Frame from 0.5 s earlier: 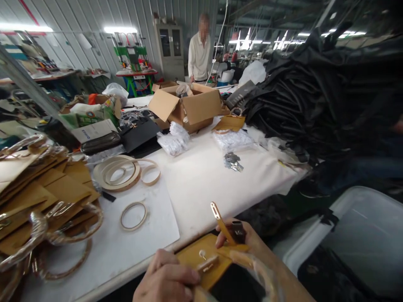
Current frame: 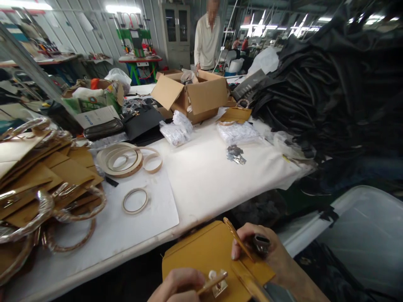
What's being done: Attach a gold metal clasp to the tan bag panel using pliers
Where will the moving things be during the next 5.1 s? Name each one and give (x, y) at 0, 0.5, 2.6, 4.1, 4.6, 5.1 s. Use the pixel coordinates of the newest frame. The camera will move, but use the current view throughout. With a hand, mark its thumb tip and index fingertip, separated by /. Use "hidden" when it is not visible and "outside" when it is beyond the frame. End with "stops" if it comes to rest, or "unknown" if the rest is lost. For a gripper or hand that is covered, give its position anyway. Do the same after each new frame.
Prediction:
tan bag panel with ring handle: (211, 262) (207, 268) (191, 259) (186, 221) (184, 224) (183, 229)
dark metal hand tool: (259, 244) (255, 254) (238, 246) (208, 191) (229, 187) (180, 191)
right hand: (237, 255)/(236, 251) (231, 272)/(231, 255) (215, 258)/(216, 241) (197, 190)/(201, 195) (219, 173)/(222, 182) (176, 179)/(184, 194)

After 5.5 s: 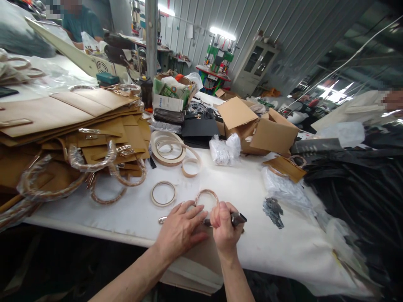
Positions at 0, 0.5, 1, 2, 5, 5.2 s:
tan bag panel with ring handle: (198, 258) (201, 254) (203, 254) (202, 256) (223, 234) (223, 234)
dark metal hand tool: (227, 221) (245, 225) (251, 221) (256, 198) stops
thin white tape roll: (163, 194) (163, 194) (163, 194) (163, 194) (178, 216) (176, 227)
left hand: (205, 238)/(209, 214) (207, 238)/(208, 215) (204, 239)/(208, 213) (199, 229)/(200, 206) (168, 250)/(176, 251) (168, 266)/(178, 268)
right hand: (224, 204)/(223, 224) (231, 204)/(232, 225) (244, 203)/(247, 224) (223, 251)/(226, 240) (234, 222)/(224, 209) (240, 235)/(214, 223)

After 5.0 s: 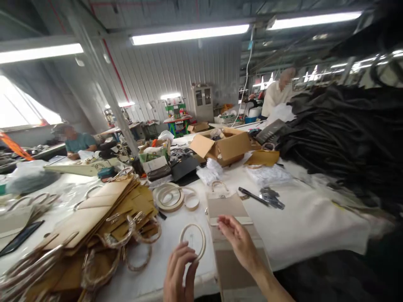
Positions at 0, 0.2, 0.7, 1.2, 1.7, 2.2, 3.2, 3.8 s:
thin white tape roll: (193, 242) (194, 249) (193, 272) (195, 267) (186, 269) (176, 259) (164, 248) (165, 247)
left hand: (191, 263)/(196, 260) (194, 272)/(200, 268) (181, 289)/(175, 268) (196, 287)/(198, 263) (200, 290)/(199, 259) unknown
right hand: (221, 223)/(217, 218) (219, 226)/(211, 230) (202, 275)/(204, 256) (206, 279)/(204, 249) (207, 268)/(210, 271) (208, 252)/(208, 248) (213, 253)/(212, 254) (216, 256)/(218, 251)

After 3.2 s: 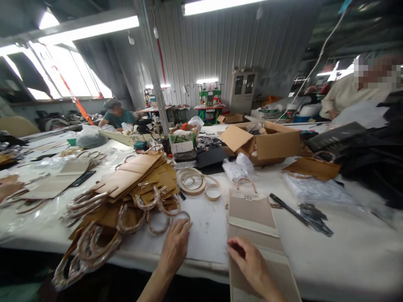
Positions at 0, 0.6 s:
left hand: (185, 230)/(194, 221) (108, 262)/(108, 256)

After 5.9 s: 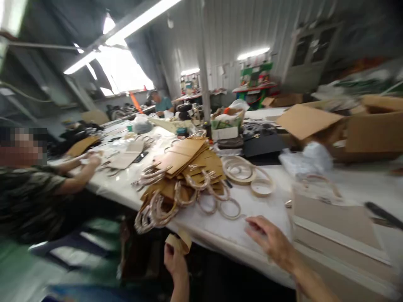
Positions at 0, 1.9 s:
wide tan tape: (179, 242) (319, 270)
right hand: (244, 230)/(243, 224) (343, 246)/(337, 232)

